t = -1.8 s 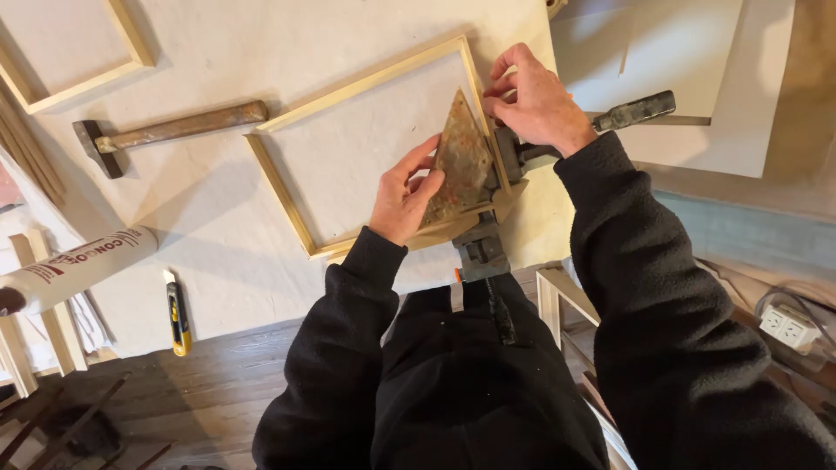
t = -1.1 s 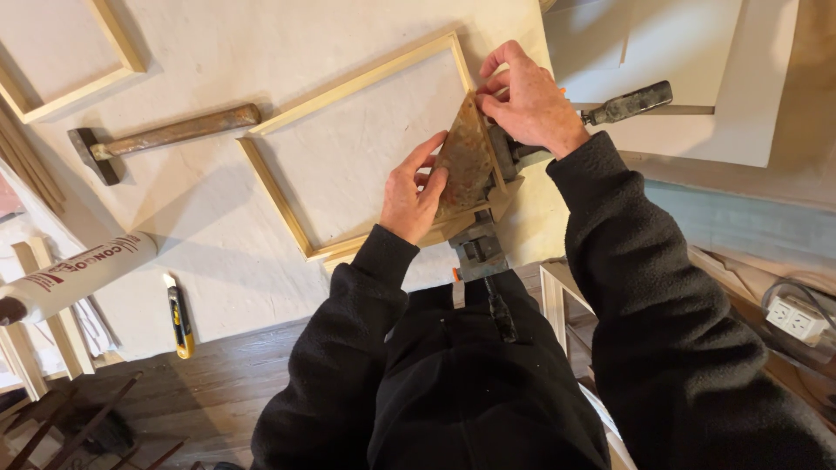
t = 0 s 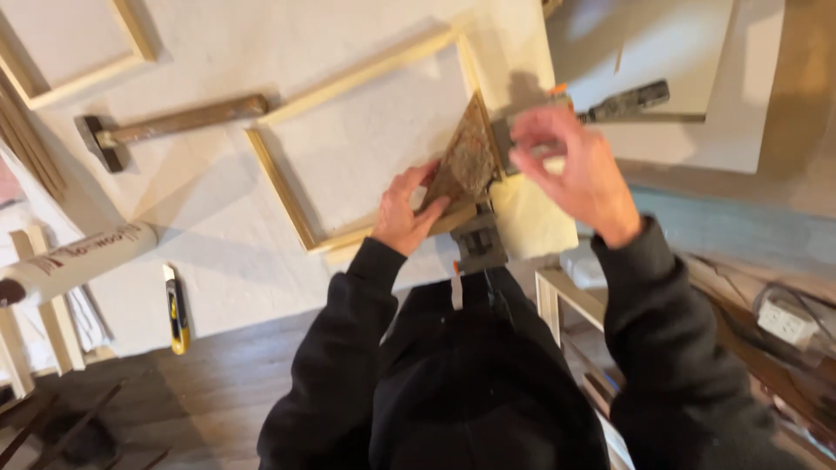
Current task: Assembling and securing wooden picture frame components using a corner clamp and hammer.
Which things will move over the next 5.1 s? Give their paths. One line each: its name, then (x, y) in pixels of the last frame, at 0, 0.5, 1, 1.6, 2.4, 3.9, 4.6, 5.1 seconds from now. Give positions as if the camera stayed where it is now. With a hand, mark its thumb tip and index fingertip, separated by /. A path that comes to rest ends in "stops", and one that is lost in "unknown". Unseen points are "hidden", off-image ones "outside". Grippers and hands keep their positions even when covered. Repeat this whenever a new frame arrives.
light wooden picture frame: (372, 141) (386, 159) (392, 157) (387, 157) (391, 154) (383, 152) (381, 157) (386, 174)
wooden spacer strip: (451, 221) (444, 236) (479, 220) (483, 220) (486, 221) (488, 219) (487, 216) (423, 243)
screw clamp with black handle: (489, 279) (489, 279) (489, 279) (495, 298) (493, 298) stops
left hand: (447, 202)/(438, 159) (409, 255)/(415, 239) (457, 243)/(477, 224) (467, 240)/(481, 227) (478, 238)/(480, 232) (478, 240)/(479, 232) (480, 242)/(481, 230) (497, 250)/(506, 215)
right hand: (515, 156)/(520, 127) (543, 285)/(549, 264) (519, 318)/(533, 295) (491, 332)/(513, 314) (512, 315)/(484, 317) (489, 326)/(505, 311) (509, 313)/(481, 314) (558, 204)/(550, 176)

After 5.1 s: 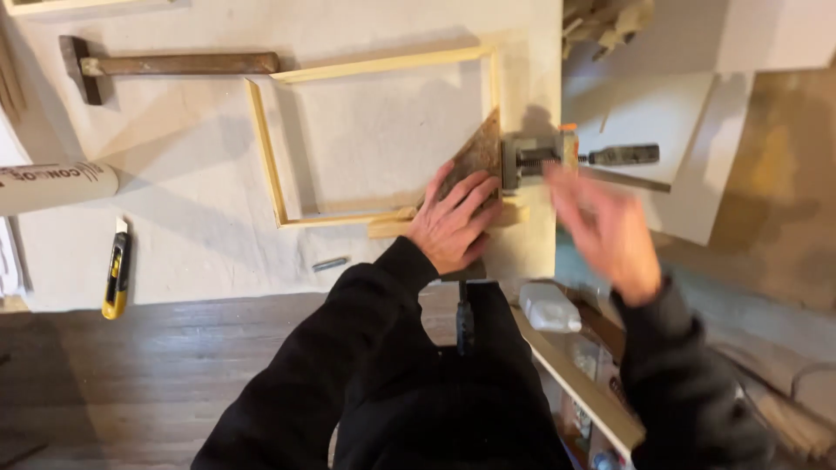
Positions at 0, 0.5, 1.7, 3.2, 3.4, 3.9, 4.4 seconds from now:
light wooden picture frame: (381, 141) (393, 121) (390, 121) (385, 124) (383, 130) (374, 130) (374, 123)
wooden spacer strip: (402, 226) (411, 216) (417, 211) (408, 213) (403, 220) (399, 218) (505, 205)
screw clamp with black handle: (590, 158) (590, 158) (591, 146) (586, 147) (585, 148) (578, 150) (604, 132)
left hand: (482, 241)/(497, 205) (490, 227)/(505, 192) (490, 220)/(506, 183) (486, 220)/(498, 189) (481, 223)/(494, 195) (482, 225)/(491, 192) (486, 218)/(483, 196)
right hand: (557, 196)/(552, 168) (506, 45)/(496, 9) (613, 135)/(609, 137) (617, 141)/(613, 141) (595, 161)/(600, 135) (589, 155)/(606, 155) (618, 235)/(618, 240)

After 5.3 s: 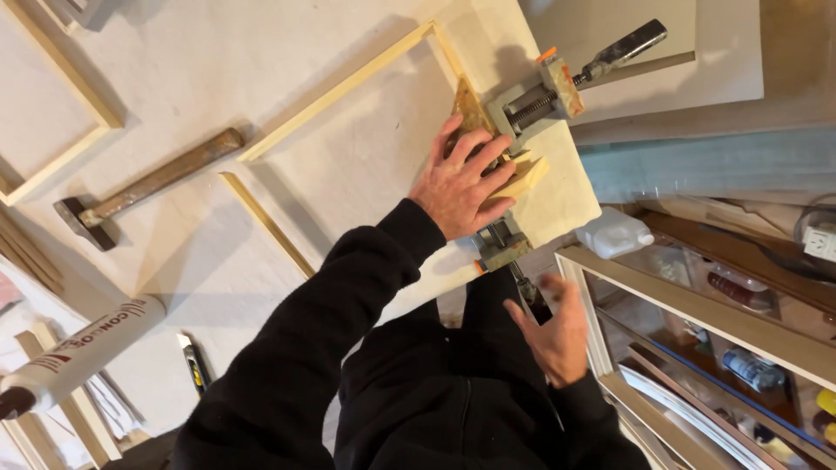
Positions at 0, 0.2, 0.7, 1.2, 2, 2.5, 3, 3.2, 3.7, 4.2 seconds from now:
light wooden picture frame: (366, 163) (368, 159) (366, 146) (375, 141) (380, 143) (380, 142) (381, 139) (378, 141) stops
wooden spacer strip: (522, 180) (523, 177) (472, 204) (458, 215) (453, 215) (452, 215) (450, 220) stops
screw clamp with black handle: (521, 279) (501, 230) stops
left hand: (508, 203)/(507, 166) (508, 199)/(508, 161) (393, 234)/(401, 220) (398, 232)/(407, 219) (404, 228)/(413, 212) (404, 226)/(412, 213) (405, 227)/(412, 215) (402, 230)/(407, 218) (390, 230)/(394, 214) (400, 228)/(407, 213)
right hand: (512, 303)/(551, 278) (481, 255)/(553, 194) (468, 239)/(532, 173) (478, 231)/(518, 179) (474, 230)/(502, 185) stops

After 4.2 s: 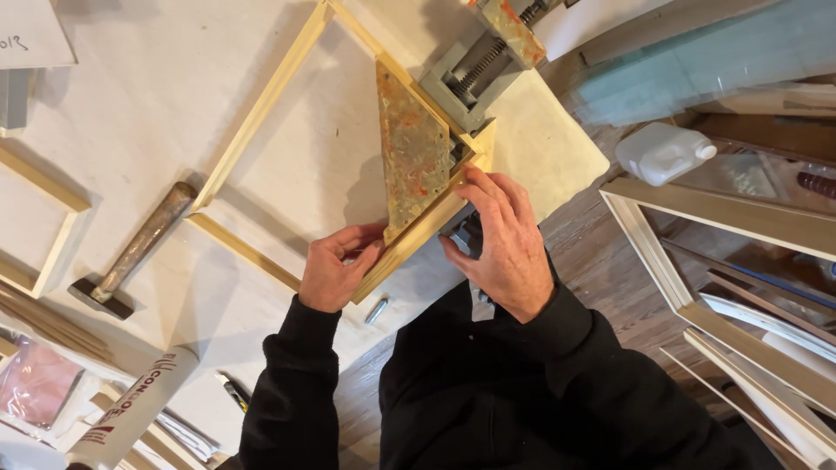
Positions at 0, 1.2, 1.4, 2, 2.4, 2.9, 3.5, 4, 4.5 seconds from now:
light wooden picture frame: (327, 164) (326, 162) (326, 162) (328, 160) (328, 160) (325, 162) (304, 166) stops
wooden spacer strip: (418, 235) (414, 230) (414, 230) (416, 229) (413, 227) (417, 227) (370, 235) stops
screw clamp with black handle: (466, 239) (521, 267) (522, 270) (525, 272) (514, 267) (520, 264) (479, 296) (507, 265) (497, 273)
left hand: (378, 244)/(384, 225) (373, 250)/(378, 230) (374, 250)/(379, 230) (374, 249)/(380, 231) (372, 245)/(377, 228) (375, 242)/(381, 228) (427, 323)/(413, 318) (531, 258)/(542, 275) (534, 263)/(516, 271)
right hand: (448, 240)/(460, 189) (531, 293)/(541, 265) (542, 286)/(534, 266) (550, 270)/(518, 295) (509, 284)/(531, 267) (518, 286)/(536, 293) (563, 57)/outside (554, 43)/(562, 26) (539, 42)/(562, 10)

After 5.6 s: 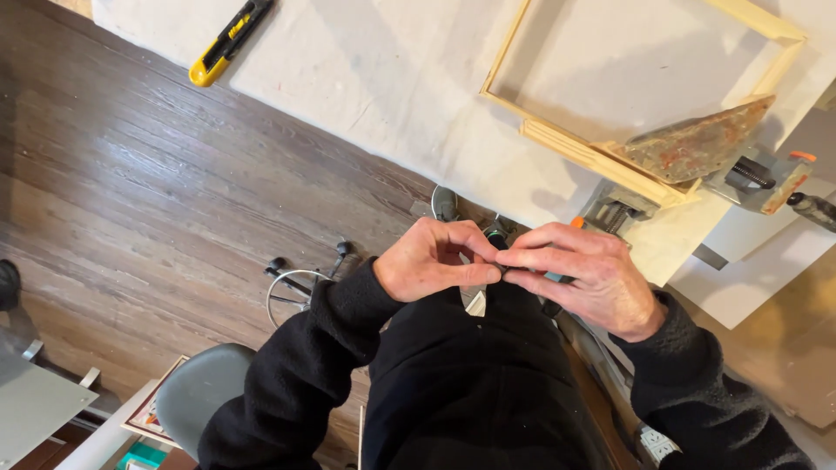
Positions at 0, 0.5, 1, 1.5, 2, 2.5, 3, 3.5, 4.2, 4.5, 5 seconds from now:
wooden-handled hammer: outside outside outside outside outside outside outside outside (805, 159) (742, 169) (744, 158)
strip of metal brad nails: (496, 265) (491, 268) (504, 276) (461, 149) (456, 157) (434, 165) stops
single small brad nail: hidden hidden (515, 277) (543, 226) (533, 199) (476, 169) (418, 169) (464, 193) (694, 216) (701, 215) (701, 212)
left hand: (491, 277)/(498, 266) (485, 277)/(488, 270) (497, 284)/(504, 279) (459, 163)/(469, 145) (459, 171)/(472, 147) (461, 177)/(462, 168) (413, 178)/(409, 173) (462, 201)/(456, 194) (675, 225)/(682, 218) (684, 225)/(693, 216) (688, 223)/(697, 213)
right hand: (515, 279)/(502, 253) (504, 279)/(501, 260) (521, 285)/(533, 272) (558, 227)/(549, 235) (546, 202)/(539, 199) (492, 174)/(488, 172) outside outside (714, 232)/(749, 248) (709, 222)/(741, 237) (705, 212)/(736, 226)

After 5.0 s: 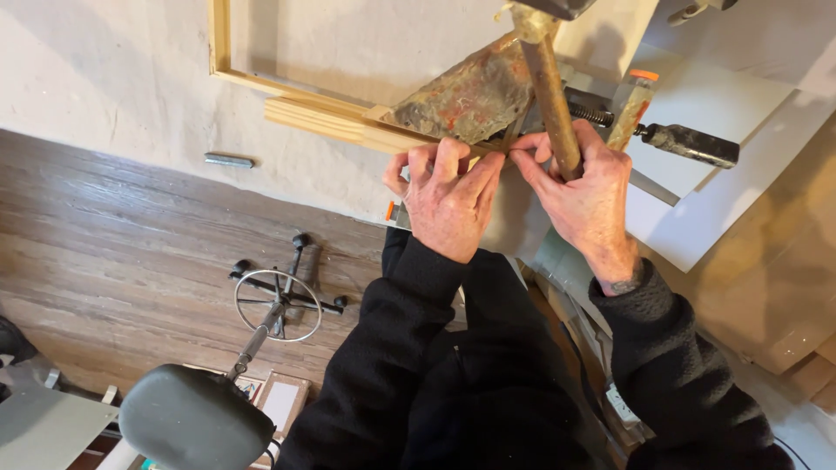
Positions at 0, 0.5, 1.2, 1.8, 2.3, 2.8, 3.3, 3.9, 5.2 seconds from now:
wooden-handled hammer: (546, 78) (535, 77) (594, 246) (553, 229) (577, 224) (644, 261) (572, 230) (578, 216) (529, 205)
single small brad nail: (508, 153) (506, 151) (505, 155) (495, 157) (491, 152) hidden hidden hidden hidden
left hand: (497, 168)/(498, 156) (498, 168)/(498, 156) (494, 170)/(497, 160) (485, 167)/(486, 163) (481, 168)/(483, 163) (483, 181)/(462, 89) (455, 167)/(446, 78) (456, 175)/(454, 84) (459, 176)/(456, 84)
right hand: (519, 151)/(549, 160) (522, 155)/(549, 156) (598, 307)/(613, 276) (572, 298)/(586, 257) (581, 303)/(597, 265) (613, 338)/(620, 309) (583, 312)/(584, 289) (576, 302)/(580, 281) (566, 287)/(574, 265)

